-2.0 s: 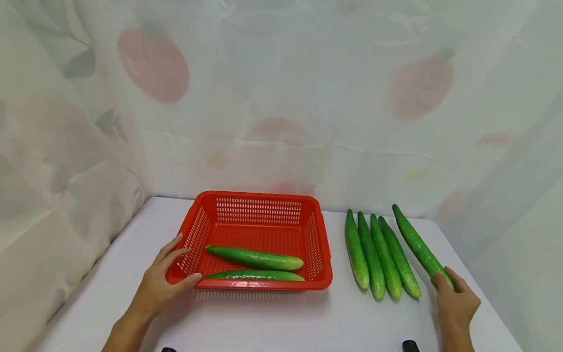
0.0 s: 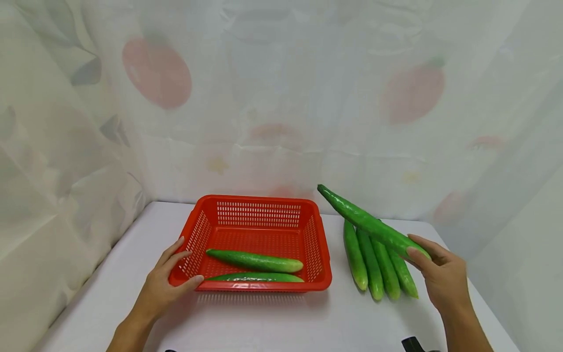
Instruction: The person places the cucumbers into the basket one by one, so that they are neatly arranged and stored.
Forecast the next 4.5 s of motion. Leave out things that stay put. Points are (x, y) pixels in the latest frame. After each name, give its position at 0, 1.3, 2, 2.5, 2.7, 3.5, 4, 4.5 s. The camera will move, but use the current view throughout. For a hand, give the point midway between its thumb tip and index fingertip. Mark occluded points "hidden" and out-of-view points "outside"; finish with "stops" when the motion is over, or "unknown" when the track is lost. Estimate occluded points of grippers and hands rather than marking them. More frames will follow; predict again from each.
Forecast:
green cucumber: (372, 225) (308, 232) (278, 244) (262, 252) (259, 255) (253, 262) stops
right hand: (404, 244) (341, 241) (307, 245) (289, 248) (284, 250) (273, 255) stops

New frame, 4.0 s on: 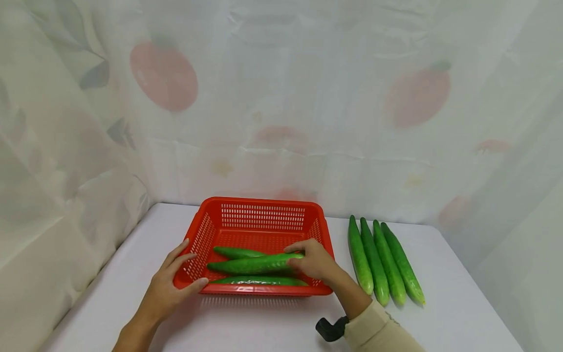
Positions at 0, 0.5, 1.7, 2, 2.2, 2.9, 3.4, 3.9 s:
right hand: (278, 259) (277, 261) (302, 242) (314, 240) (326, 238) (356, 238) (377, 240) (400, 243)

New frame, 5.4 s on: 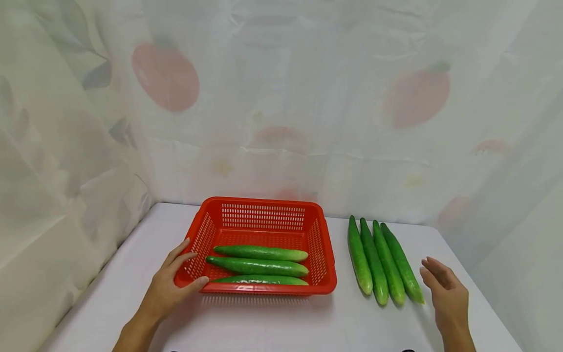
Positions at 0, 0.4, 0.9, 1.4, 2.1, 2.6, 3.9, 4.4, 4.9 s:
green cucumber: (402, 263) (402, 263) (402, 263) (402, 263) (411, 259) (412, 252) (396, 226) (366, 214) (338, 213)
right hand: (420, 263) (417, 268) (410, 274) (406, 281) (426, 279) (431, 273) (424, 249) (396, 236) (370, 230)

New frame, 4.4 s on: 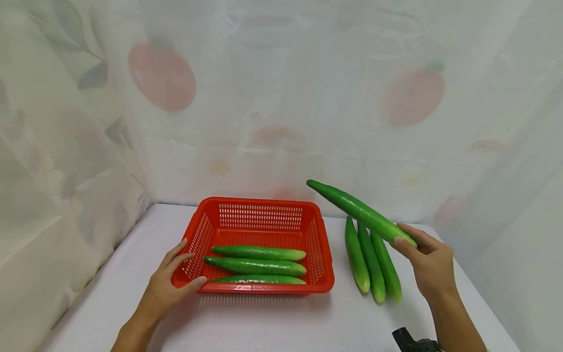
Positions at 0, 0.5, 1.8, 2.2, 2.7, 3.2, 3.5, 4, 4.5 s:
green cucumber: (362, 212) (335, 212) (278, 216) (270, 225) (264, 231) (262, 235) stops
right hand: (392, 234) (366, 228) (306, 223) (295, 226) (285, 229) stops

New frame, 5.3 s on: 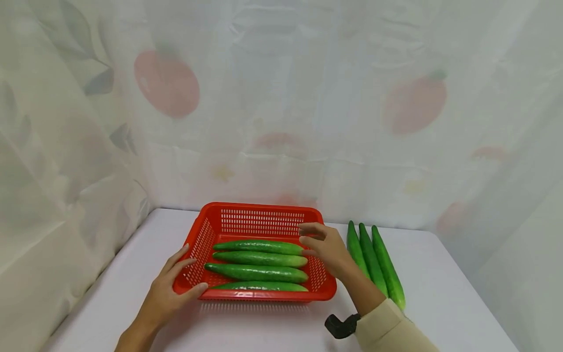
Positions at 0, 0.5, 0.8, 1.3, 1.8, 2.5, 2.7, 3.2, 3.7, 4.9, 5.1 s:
right hand: (293, 234) (311, 231) (326, 231) (354, 238) (372, 250) (395, 259) (397, 261) (399, 267) (397, 273) (397, 286) (405, 286)

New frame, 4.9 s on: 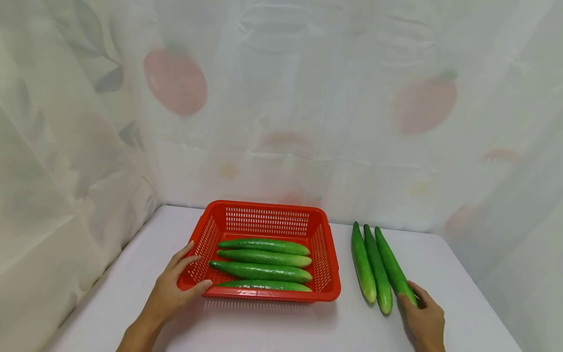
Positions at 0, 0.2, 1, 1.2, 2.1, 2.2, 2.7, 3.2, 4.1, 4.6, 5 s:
green cucumber: (394, 269) (398, 271) (404, 267) (402, 261) (392, 242) (391, 241) (378, 228) (354, 216) (303, 206) (287, 206) (276, 207)
right hand: (402, 289) (410, 289) (420, 287) (422, 284) (416, 262) (414, 261) (403, 248) (382, 234) (329, 216) (312, 210) (301, 207)

